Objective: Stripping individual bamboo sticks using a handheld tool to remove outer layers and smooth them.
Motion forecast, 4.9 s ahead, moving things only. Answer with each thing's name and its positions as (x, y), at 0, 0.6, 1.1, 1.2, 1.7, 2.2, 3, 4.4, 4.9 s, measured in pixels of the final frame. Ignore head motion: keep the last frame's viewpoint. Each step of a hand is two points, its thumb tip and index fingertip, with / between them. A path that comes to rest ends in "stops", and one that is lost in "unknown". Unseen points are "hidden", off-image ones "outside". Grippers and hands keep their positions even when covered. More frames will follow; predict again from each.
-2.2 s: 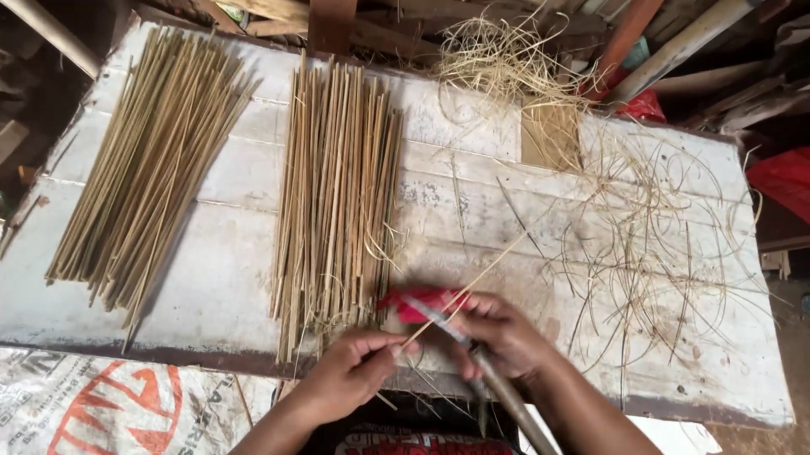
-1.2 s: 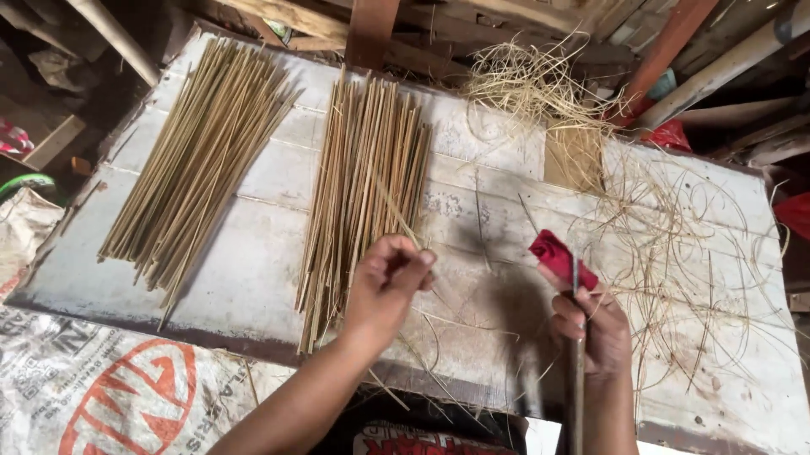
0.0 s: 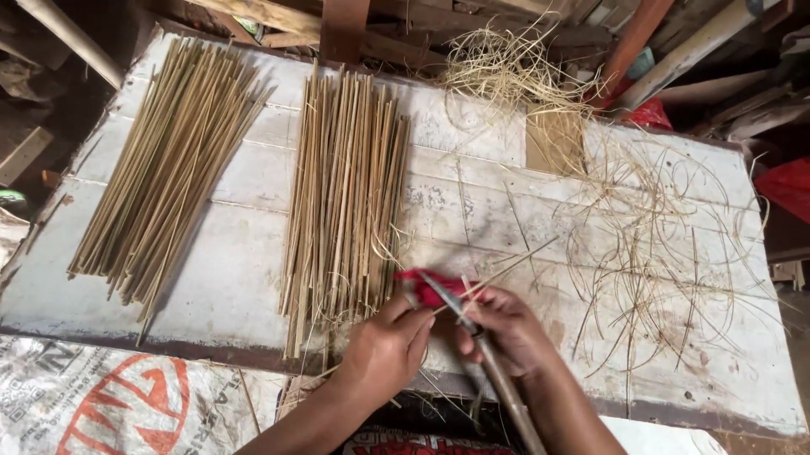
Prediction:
long-handled knife: (491, 361) (501, 361) (532, 351) (573, 328) (606, 305) (561, 327) (534, 344) (475, 357) (560, 327)
thin bamboo stick: (443, 308) (449, 318) (438, 324) (433, 328) (428, 319) (423, 325) (417, 329) (381, 337) (459, 296)
left hand: (426, 315)/(431, 317) (434, 335)/(438, 339) (427, 339)/(426, 347) (426, 340)/(424, 353) (412, 338)/(425, 328) (409, 343)/(424, 344) (394, 348)/(406, 349) (416, 317)/(424, 315) (379, 349)/(383, 352)
right hand: (465, 311)/(451, 303) (478, 314)/(467, 318) (502, 291)/(492, 278) (557, 253)/(540, 232) (596, 245)/(582, 205) (541, 273)/(547, 268) (514, 286)/(505, 270) (449, 317)/(430, 308) (547, 260)/(545, 260)

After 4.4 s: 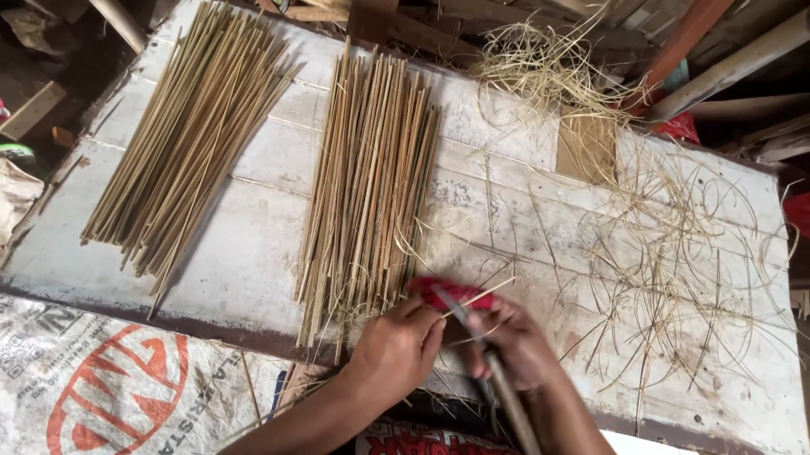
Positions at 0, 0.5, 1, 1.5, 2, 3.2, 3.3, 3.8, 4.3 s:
long-handled knife: (494, 364) (582, 341) (534, 351) (558, 274) (430, 233) (568, 343) (559, 349) (547, 369) (508, 374)
thin bamboo stick: (399, 335) (483, 300) (506, 274) (284, 169) (193, 137) hidden hidden hidden hidden
thin bamboo stick: hidden hidden hidden hidden hidden (399, 237) (472, 296) (535, 282) (539, 267)
left hand: (437, 317)/(444, 316) (397, 347)/(399, 350) (383, 341)/(393, 341) (218, 292)/(223, 292) (176, 228)/(175, 230) (403, 283)/(425, 244) (436, 330)/(448, 313) (427, 337)/(437, 330) (440, 338)/(449, 331)
right hand: (470, 321)/(449, 309) (575, 271)/(572, 270) (513, 287)/(502, 277) (542, 191)/(525, 166) (380, 162)/(368, 153) (573, 305)/(541, 283) (563, 296)/(525, 260) (518, 295)/(510, 293) (478, 320)/(465, 314)

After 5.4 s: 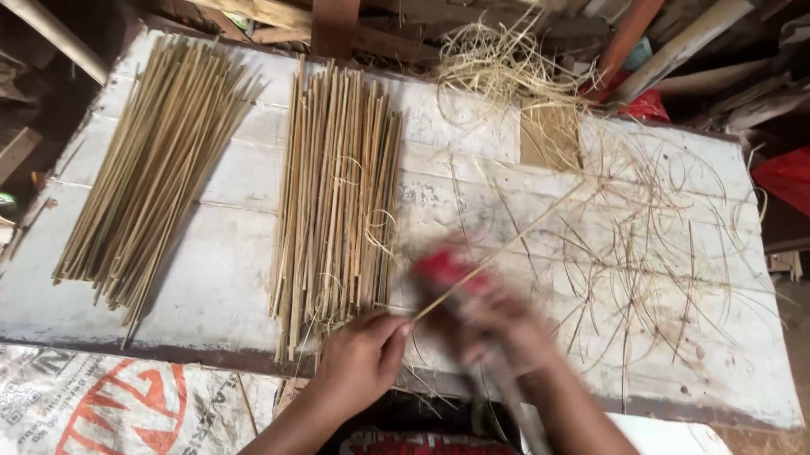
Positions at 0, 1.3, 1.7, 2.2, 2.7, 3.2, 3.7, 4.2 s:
long-handled knife: (499, 367) (547, 345) (463, 375) (474, 377) (466, 375) (456, 371) (503, 356) (513, 358)
thin bamboo stick: (494, 257) (487, 274) (472, 270) (480, 264) (483, 271) (423, 310) (385, 340) (339, 368)
left hand: (405, 328)/(410, 332) (379, 340)/(396, 342) (399, 342)/(418, 327) (397, 353)/(420, 334) (398, 350)/(421, 321) (395, 331)/(411, 330) (389, 344)/(396, 341) (385, 339)/(390, 345)
right hand: (467, 311)/(474, 301) (511, 274)/(502, 272) (428, 333)/(415, 326) (436, 337)/(420, 331) (432, 337)/(420, 325) (419, 335)/(406, 327) (476, 294)/(460, 279) (482, 288)/(468, 260)

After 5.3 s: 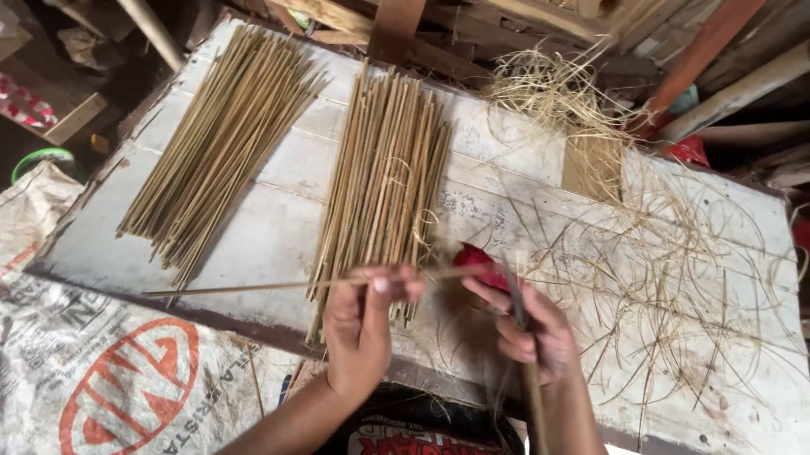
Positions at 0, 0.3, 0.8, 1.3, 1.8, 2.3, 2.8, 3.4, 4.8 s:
long-handled knife: (528, 354) (576, 356) (535, 366) (564, 360) (586, 342) (579, 337) (546, 362) (621, 334) (494, 376)
thin bamboo stick: (316, 283) (441, 297) (459, 314) (463, 317) (466, 315) (463, 316) (466, 309) (464, 314) (419, 338)
left hand: (378, 282)/(393, 273) (282, 298)/(295, 267) (423, 332)/(423, 325) (415, 349)/(422, 351) (414, 349)/(420, 358) (418, 351)/(434, 341) (417, 345)/(436, 339) (418, 345)/(432, 345) (430, 331)/(440, 340)
right hand: (524, 289)/(490, 268) (577, 294)/(567, 291) (515, 300)/(496, 289) (540, 282)/(542, 288) (575, 261)/(552, 240) (572, 263)/(554, 249) (534, 281)/(509, 259) (637, 254)/(636, 241) (468, 327)/(457, 336)

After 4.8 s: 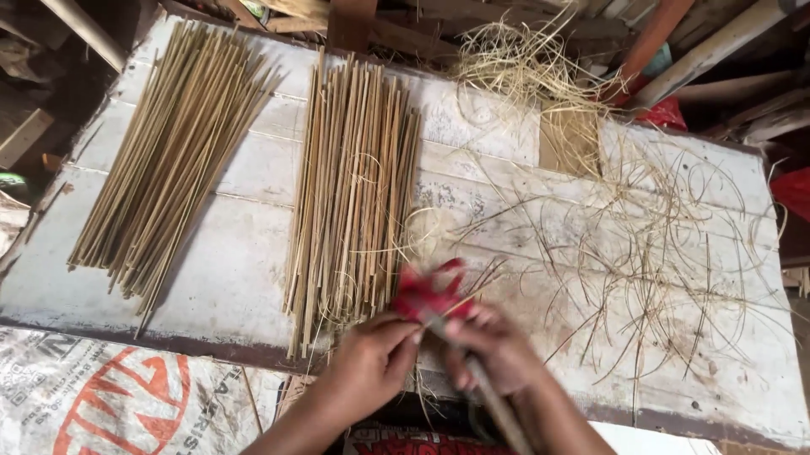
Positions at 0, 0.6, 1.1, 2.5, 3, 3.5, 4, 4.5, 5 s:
long-handled knife: (478, 374) (548, 341) (487, 368) (544, 358) (514, 367) (538, 359) (486, 356) (522, 356) (539, 327)
thin bamboo stick: (399, 344) (379, 347) (361, 359) (407, 266) (422, 321) (497, 280) (494, 264) (474, 247) (413, 297)
left hand: (409, 335)/(421, 343) (406, 338)/(412, 337) (417, 327)/(421, 326) (426, 285)/(421, 293) (404, 347)/(396, 375) (383, 361)/(391, 361) (396, 339)/(400, 346) (369, 331)/(378, 340) (293, 371)/(307, 355)
right hand: (447, 327)/(437, 337) (537, 277)/(515, 245) (460, 324)/(464, 320) (588, 274)/(493, 249) (493, 296)/(488, 284) (507, 285)/(515, 280) (457, 307)/(443, 295) (493, 280)/(493, 289) (517, 258)/(497, 257)

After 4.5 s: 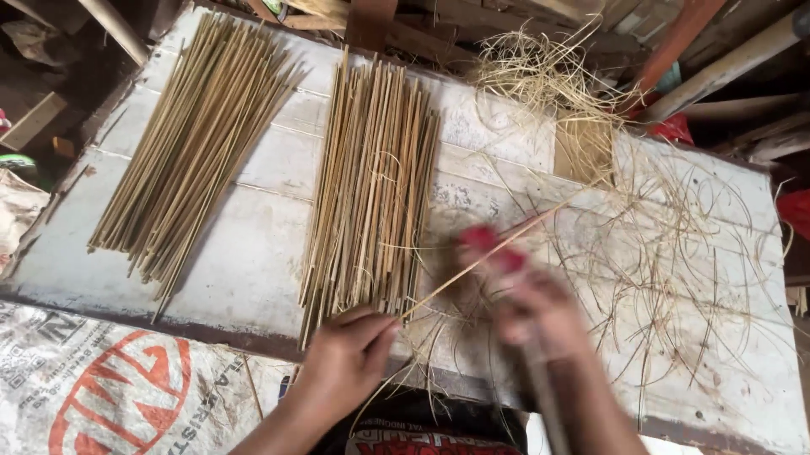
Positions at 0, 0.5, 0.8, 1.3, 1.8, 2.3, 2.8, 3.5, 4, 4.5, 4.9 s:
long-handled knife: (537, 360) (555, 333) (574, 282) (406, 238) (515, 282) (571, 337) (489, 369) (490, 374) (605, 343) (554, 367) (497, 372)
thin bamboo stick: (496, 250) (434, 296) (268, 240) (190, 157) hidden hidden hidden hidden hidden hidden hidden
thin bamboo stick: hidden hidden hidden hidden (332, 186) (386, 205) (501, 288) (513, 289) (504, 301) (502, 293) (473, 313)
left hand: (389, 327)/(398, 337) (314, 362)/(328, 347) (221, 330)/(227, 322) (171, 245)/(155, 244) (342, 244)/(335, 238) (364, 292)/(372, 258) (443, 318)/(452, 310) (434, 335)/(444, 330) (415, 347)/(426, 339) (431, 325)/(432, 326) (448, 329)/(457, 328)
right hand: (510, 284)/(509, 292) (536, 263)/(515, 262) (568, 201)/(563, 201) (334, 155)/(339, 153) (494, 226)/(466, 204) (565, 294)/(552, 280) (462, 323)/(457, 323) (461, 329)/(449, 335) (599, 278)/(580, 248) (525, 296)/(518, 288) (468, 328)/(462, 330)

